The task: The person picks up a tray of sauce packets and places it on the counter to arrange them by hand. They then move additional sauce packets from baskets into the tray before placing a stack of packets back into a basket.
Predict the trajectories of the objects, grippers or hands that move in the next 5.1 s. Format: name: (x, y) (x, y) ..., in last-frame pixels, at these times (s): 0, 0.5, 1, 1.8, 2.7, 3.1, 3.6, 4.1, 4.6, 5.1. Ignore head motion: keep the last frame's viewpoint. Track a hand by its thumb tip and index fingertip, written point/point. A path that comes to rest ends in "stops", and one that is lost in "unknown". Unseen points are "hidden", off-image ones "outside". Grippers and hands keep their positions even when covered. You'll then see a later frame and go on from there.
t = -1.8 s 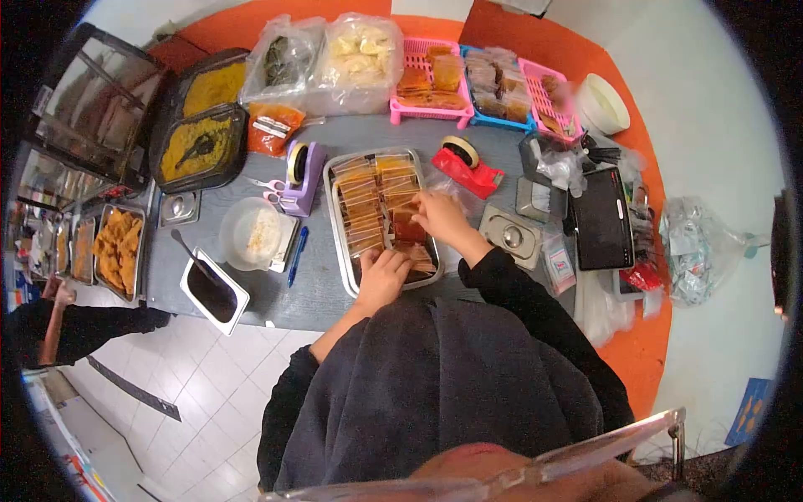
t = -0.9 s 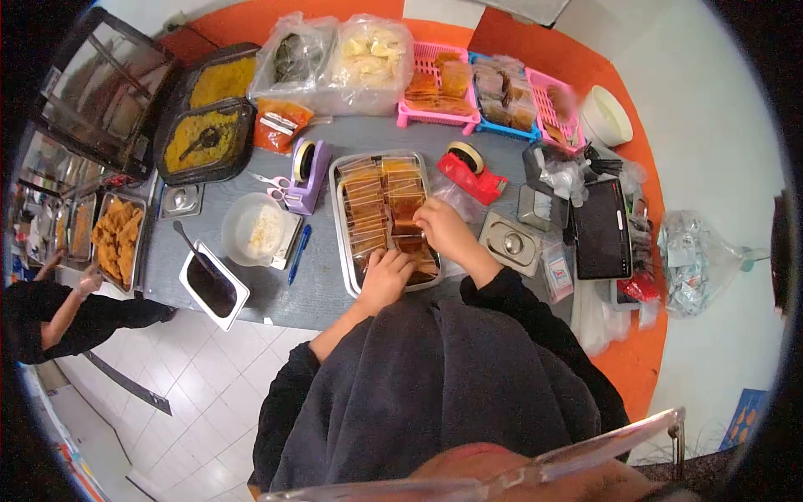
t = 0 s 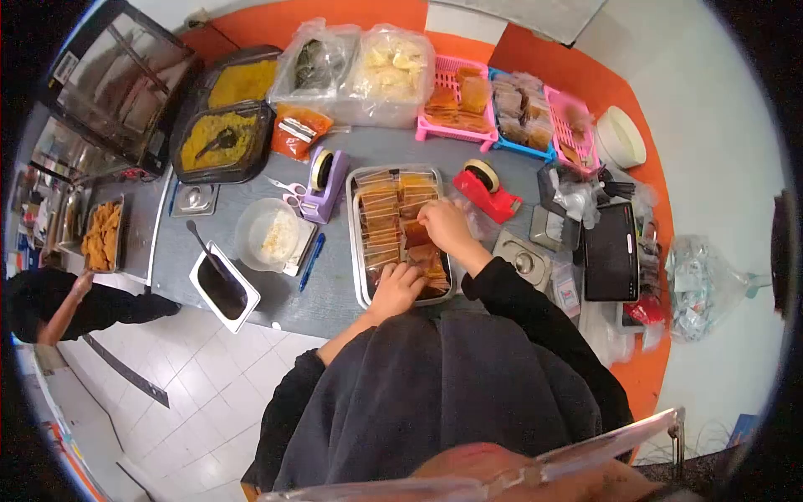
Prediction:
stack of amber sauce packets: (420, 236) (421, 233) (426, 246) (427, 240) (423, 238) (425, 238) (426, 237) (426, 245) (426, 248) (430, 258)
left hand: (417, 290)/(424, 278) (417, 285)/(424, 274) (417, 282)/(424, 271) (418, 284)/(424, 275) (417, 285)/(423, 275) (417, 285)/(424, 275) (417, 284)/(424, 275) (419, 274)/(425, 263) (421, 270)/(429, 257) (423, 267)/(428, 256)
right hand: (424, 223)/(426, 218) (426, 220)/(426, 214) (431, 268)/(430, 263) (427, 178)/(427, 176) (422, 191)/(421, 190) (422, 186)/(422, 182) (415, 200)/(416, 185) (429, 230)/(433, 223) (431, 250)/(430, 246) (431, 253)/(432, 247)

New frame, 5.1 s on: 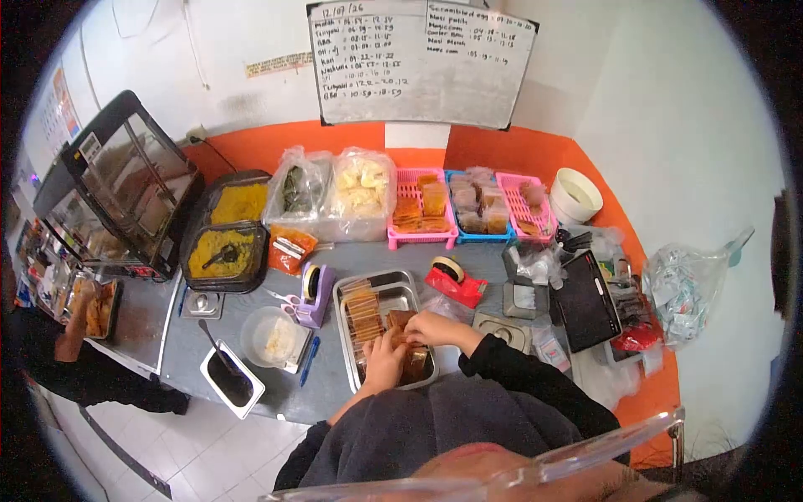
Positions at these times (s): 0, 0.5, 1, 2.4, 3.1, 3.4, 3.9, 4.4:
stack of amber sauce packets: (409, 345) (406, 345) (404, 341) (405, 345) (411, 332) (452, 288) (535, 190) (524, 201)
left hand: (403, 353)/(406, 343) (403, 352)/(404, 345) (397, 350)/(402, 341) (390, 351)/(393, 341) (398, 333)/(404, 319) (437, 286)/(448, 269) (523, 181)/(529, 171) (512, 191)/(512, 184)
right hand: (409, 341)/(410, 336) (414, 349)/(412, 342) (412, 345)/(409, 340) (414, 347)/(410, 340) (417, 328)/(417, 323) (460, 285)/(460, 279) (538, 183)/(534, 176) (528, 197)/(525, 193)

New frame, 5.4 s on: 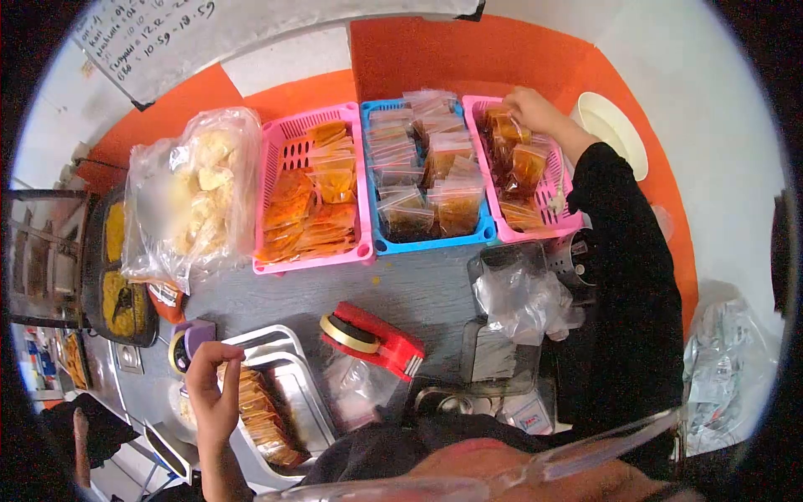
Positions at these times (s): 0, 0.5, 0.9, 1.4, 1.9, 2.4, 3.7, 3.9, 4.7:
left hand: (235, 363)/(235, 359) (237, 373)/(237, 370) (241, 379)/(242, 377) (247, 381)/(248, 379) (244, 391)/(246, 389) (247, 391)/(248, 387) (250, 381)/(250, 378) (250, 381)/(252, 378) (247, 403)/(249, 400)
right hand: (509, 119)/(500, 109) (507, 135)/(496, 106) (530, 166)/(532, 145) (525, 151)/(525, 140) (519, 150)/(522, 139) (520, 148)/(519, 145) (501, 113)/(505, 109) (496, 116)/(498, 90) (553, 244)/(525, 205)

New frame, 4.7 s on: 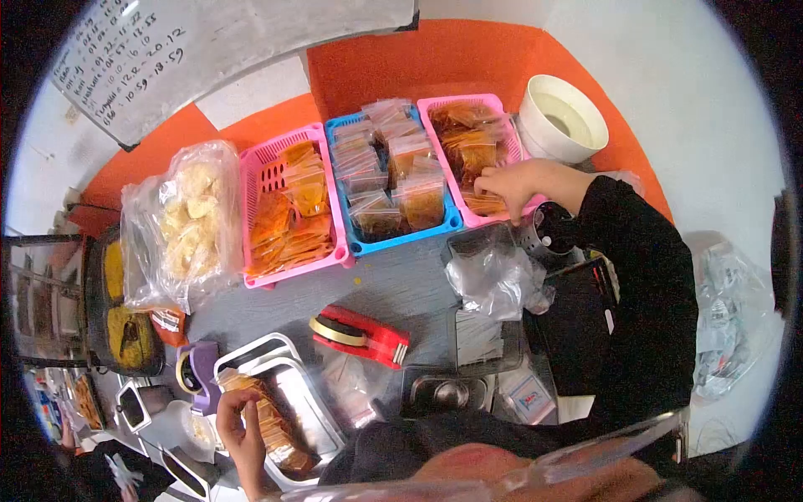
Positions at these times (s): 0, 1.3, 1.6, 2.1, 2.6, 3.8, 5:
small bunch of orange sauce packets: (484, 201) (483, 184) (485, 192) stops
right hand: (518, 222)/(487, 191) (483, 183)/(485, 184) (492, 161)/(504, 166) (482, 166)/(481, 163) (473, 116)/(473, 113) (449, 144)/(446, 143) (459, 123)/(459, 116)

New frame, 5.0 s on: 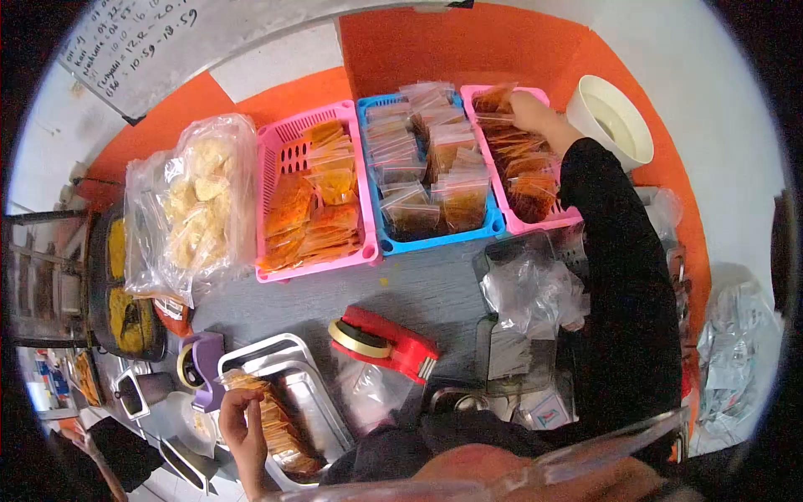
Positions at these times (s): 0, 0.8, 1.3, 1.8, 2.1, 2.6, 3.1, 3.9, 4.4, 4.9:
left hand: (256, 401)/(255, 398) (258, 400)/(258, 396) (255, 405)/(255, 401) (253, 409)/(252, 404) (258, 405)/(257, 401) (256, 412)/(256, 408) (256, 419)/(258, 417) (257, 432)/(256, 429) (266, 493)/(264, 484) outside
right hand: (504, 116)/(505, 109) (501, 88)/(496, 62) (494, 78)/(496, 70) (506, 112)/(507, 100) (510, 147)/(500, 130) (492, 125)/(486, 114) (527, 159)/(521, 143) (528, 192)/(521, 183) (656, 228)/(655, 148) outside

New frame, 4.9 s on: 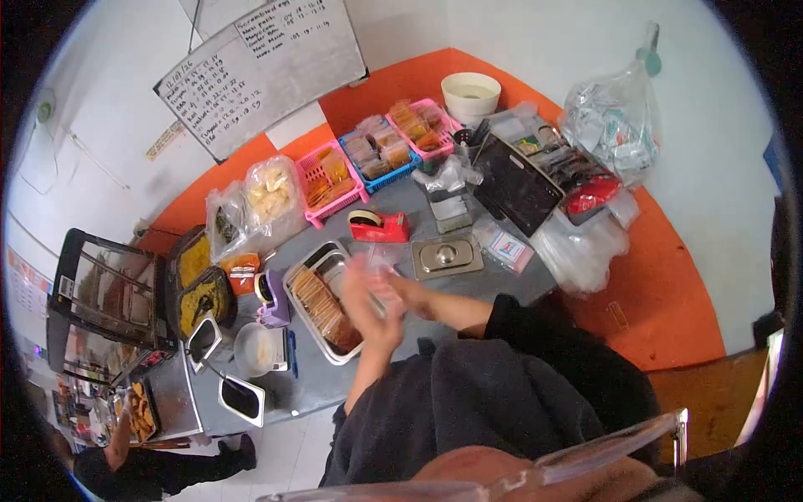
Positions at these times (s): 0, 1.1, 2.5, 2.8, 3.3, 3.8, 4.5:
brown sauce packet: (430, 117) (430, 117) (422, 111) (425, 114) (428, 116) (445, 135) (434, 124)
left hand: (375, 296)/(359, 266) (426, 344)/(412, 340) (426, 353)/(422, 349) (426, 353)/(422, 349) (427, 354)/(422, 351) (427, 347)/(419, 343) (435, 328)/(417, 322)
right hand: (373, 284)/(355, 287) (457, 125)/(449, 128) (433, 113)/(433, 110) (432, 113)/(432, 111) (432, 114)/(425, 112) (448, 133)/(442, 133) (406, 132)/(398, 128)

